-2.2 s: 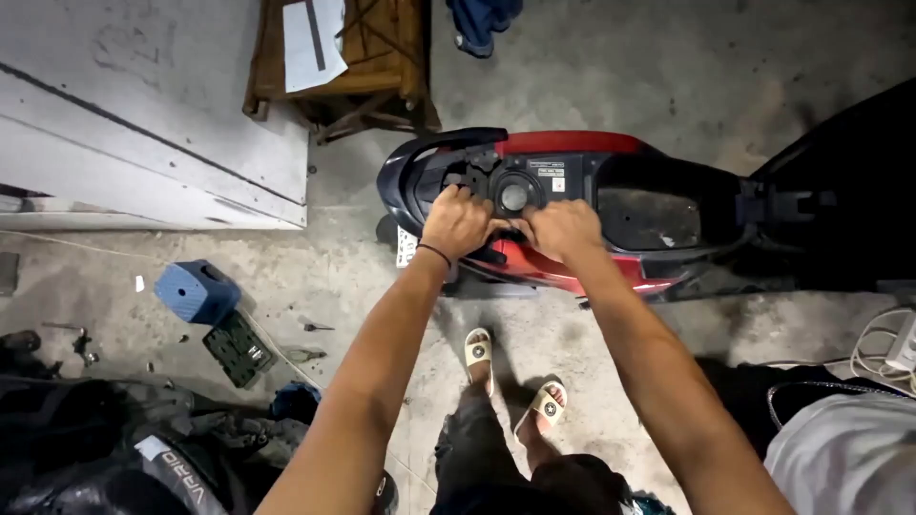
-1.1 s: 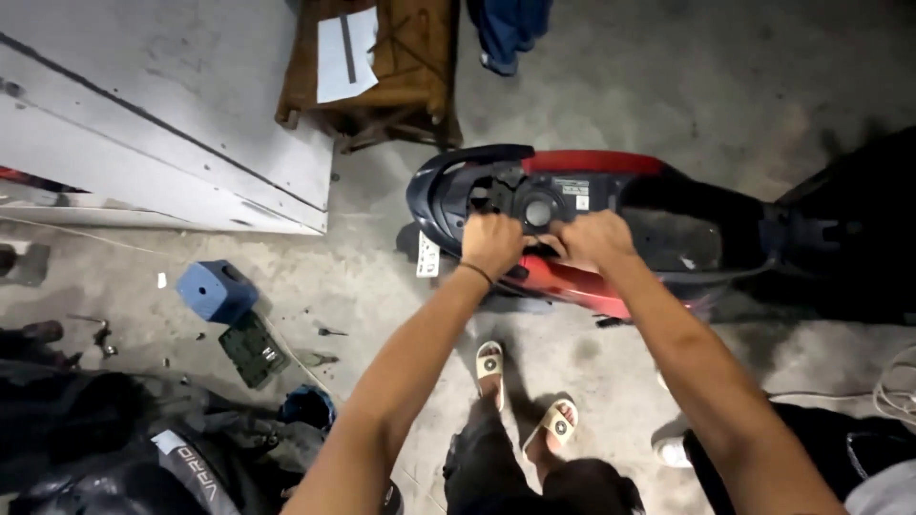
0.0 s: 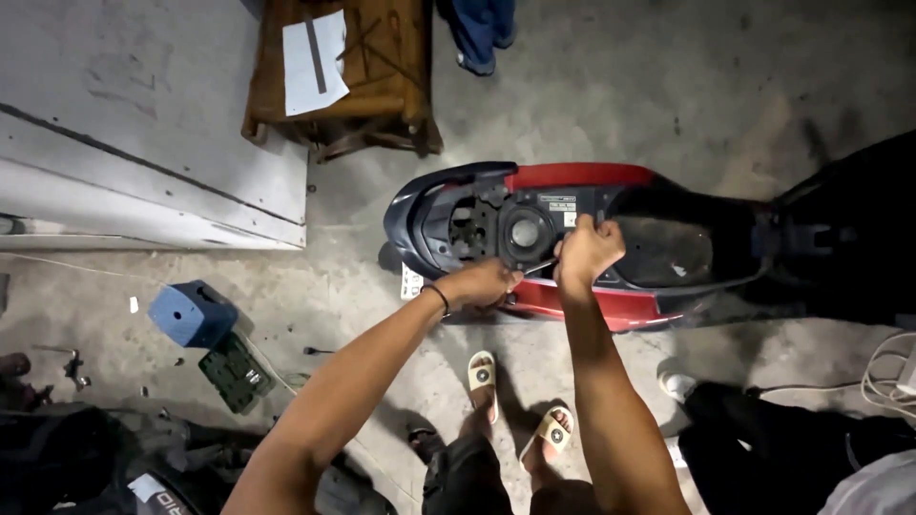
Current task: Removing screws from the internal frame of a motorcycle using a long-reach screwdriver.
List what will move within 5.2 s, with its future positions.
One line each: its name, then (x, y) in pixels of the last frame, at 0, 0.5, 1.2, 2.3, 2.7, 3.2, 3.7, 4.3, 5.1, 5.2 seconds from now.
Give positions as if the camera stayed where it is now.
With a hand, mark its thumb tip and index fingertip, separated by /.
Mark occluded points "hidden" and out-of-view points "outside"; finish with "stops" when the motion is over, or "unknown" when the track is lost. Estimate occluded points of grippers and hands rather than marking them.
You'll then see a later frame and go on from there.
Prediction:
long metal T-handle driver: (537, 267) (537, 265) (518, 275) (530, 258) (525, 254) (520, 257) (524, 255) (520, 252) (515, 255) (522, 252)
left hand: (521, 282)/(511, 304) (519, 279)/(510, 303) (528, 261)/(547, 259) (530, 262)/(528, 279) (516, 264)/(514, 264) (520, 264)/(517, 252) (515, 264)/(513, 258) (529, 258)/(533, 242) (514, 267)/(516, 266) (512, 267)/(512, 269)
right hand: (581, 221)/(586, 228) (574, 219)/(574, 223) (463, 239)/(467, 249) (531, 253)/(549, 221) (519, 267)/(501, 273) (507, 289)/(525, 271) (510, 256)/(526, 255) (523, 258)/(526, 254) (503, 255)/(517, 250) (505, 257)/(525, 252)

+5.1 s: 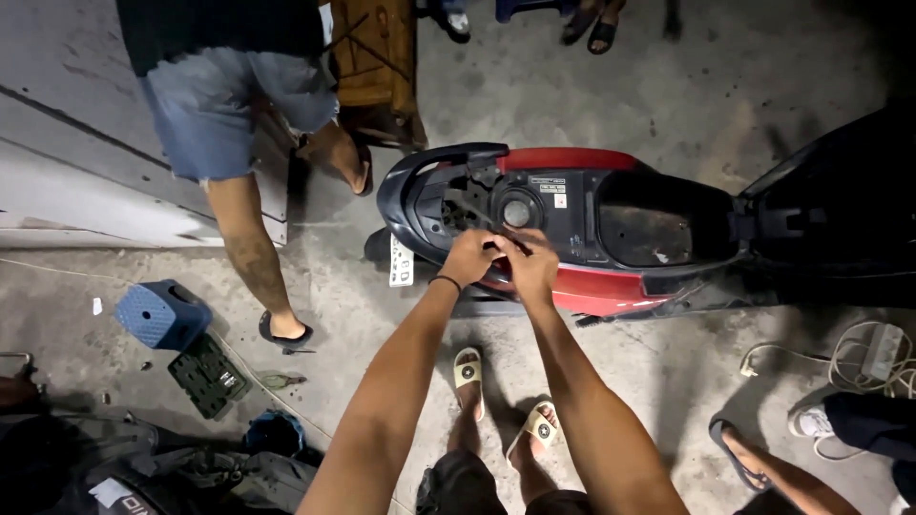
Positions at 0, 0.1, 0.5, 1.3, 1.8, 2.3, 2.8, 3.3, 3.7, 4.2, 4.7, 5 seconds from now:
long metal T-handle driver: (504, 235) (511, 231) (513, 240) (519, 245) (520, 255) (524, 240) (511, 247) (519, 246) (524, 245) (548, 216) (567, 223) (569, 219)
right hand: (493, 232)/(506, 228) (495, 235)/(514, 231) (500, 237)/(511, 239) (515, 233)/(523, 230) (503, 237)/(512, 234) (509, 241)/(520, 242) (495, 237)/(511, 237) (509, 239)/(514, 237) (511, 236)/(512, 230) (546, 224)/(538, 227) (557, 228)/(549, 226) (559, 227)/(553, 225)

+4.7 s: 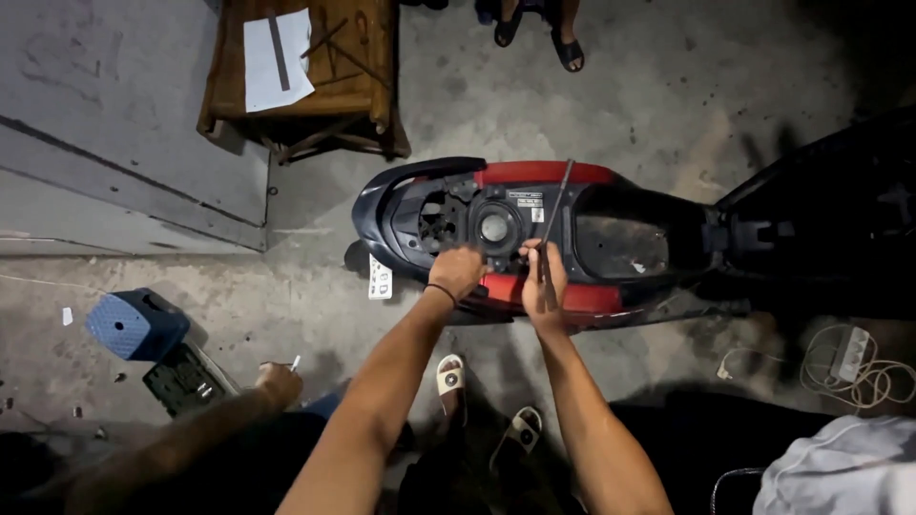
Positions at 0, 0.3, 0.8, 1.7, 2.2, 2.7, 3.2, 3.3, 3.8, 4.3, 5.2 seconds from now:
long metal T-handle driver: (545, 240) (547, 237) (550, 238) (516, 263) (500, 244) (472, 238) (463, 235) (460, 236) (481, 248) stops
left hand: (485, 266)/(471, 271) (477, 262)/(473, 271) (499, 250)/(501, 245) (496, 239)/(516, 245) (474, 251)/(489, 244) (462, 249)/(477, 257) (463, 225)/(435, 214) (457, 226)/(429, 223) (452, 240)/(425, 236) (466, 249)/(434, 248) (465, 283)/(475, 301)
right hand: (535, 246)/(527, 243) (537, 245)/(531, 243) (540, 244)/(532, 240) (517, 268)/(508, 245) (491, 250)/(499, 250) (476, 256)/(483, 259) (467, 246)/(470, 246) (469, 250)/(472, 249) (558, 224)/(539, 223) (537, 215)/(534, 239) (460, 174)/(473, 182)

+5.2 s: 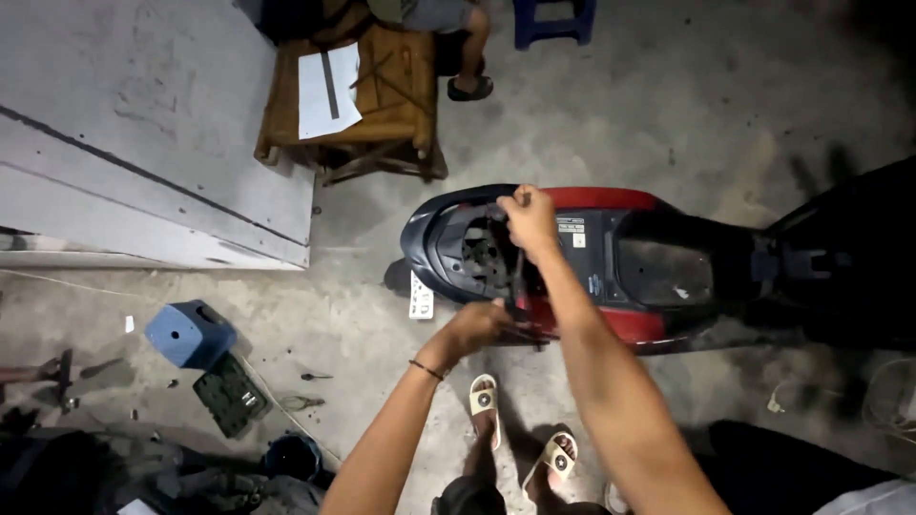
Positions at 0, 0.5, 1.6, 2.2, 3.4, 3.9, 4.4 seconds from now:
left hand: (506, 306)/(515, 323) (506, 285)/(498, 289) (502, 273)/(509, 284) (504, 281)/(507, 279) (501, 279)/(500, 274) (505, 284)/(506, 274) (514, 284)/(513, 267)
right hand: (502, 200)/(514, 207) (464, 215)/(478, 210) (501, 287)/(528, 266) (500, 271)/(507, 268) stops

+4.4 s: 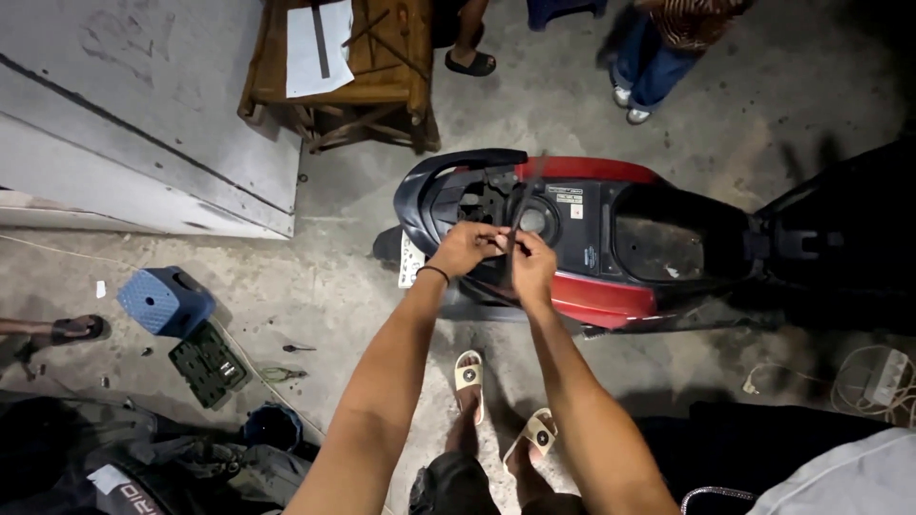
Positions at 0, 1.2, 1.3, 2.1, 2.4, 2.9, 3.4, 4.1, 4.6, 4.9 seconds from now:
left hand: (510, 253)/(510, 236) (506, 251)/(500, 221) (505, 251)/(503, 221) (501, 242)/(497, 232) (506, 231)/(494, 233) (509, 245)/(502, 227) (505, 247)/(506, 238) (506, 244)/(508, 242) (505, 254)/(496, 245) (498, 261)/(496, 248)
right hand: (498, 236)/(501, 233) (499, 232)/(509, 235) (500, 233)/(509, 236) (497, 234)/(502, 230) (501, 235)/(509, 233) (494, 234)/(511, 232) (497, 234)/(499, 221) (508, 234)/(508, 228) (503, 233)/(505, 222) (518, 231)/(511, 219)

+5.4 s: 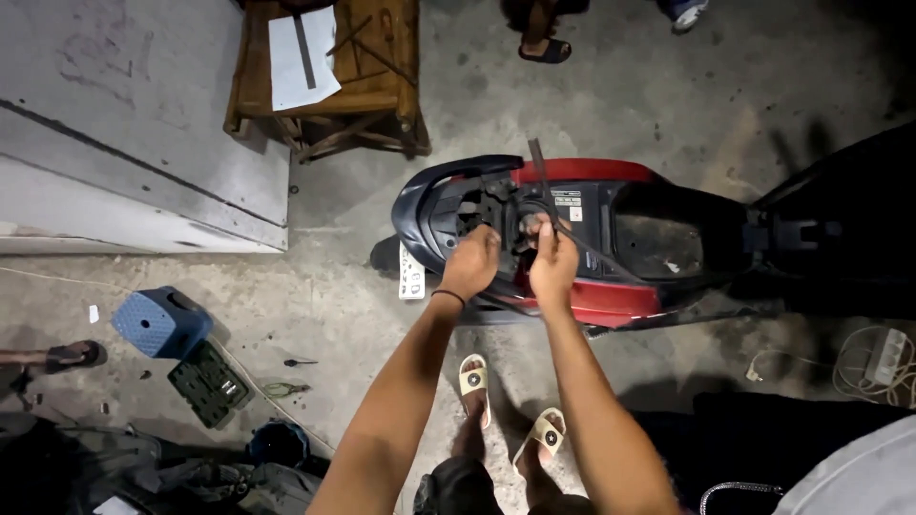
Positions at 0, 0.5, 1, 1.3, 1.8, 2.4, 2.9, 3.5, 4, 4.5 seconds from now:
long metal T-handle driver: (552, 217) (549, 219) (553, 193) (546, 155) (537, 143) (526, 141) stops
left hand: (492, 239)/(494, 240) (508, 213)/(510, 242) (509, 188)/(513, 203) (477, 195)/(499, 204) (493, 174)/(495, 177) (509, 143)/(508, 125) (527, 94)/(513, 85) (522, 145)/(501, 107) (530, 148)/(506, 110) (515, 143)/(474, 131)
right hand: (545, 223)/(535, 219) (533, 197)/(534, 206) (527, 194)/(531, 206) (535, 163)/(548, 169) (531, 160)/(539, 169) (523, 163)/(531, 166) (554, 173)/(567, 188) (548, 167)/(540, 158) (555, 170)/(546, 162) (558, 147)/(546, 152)

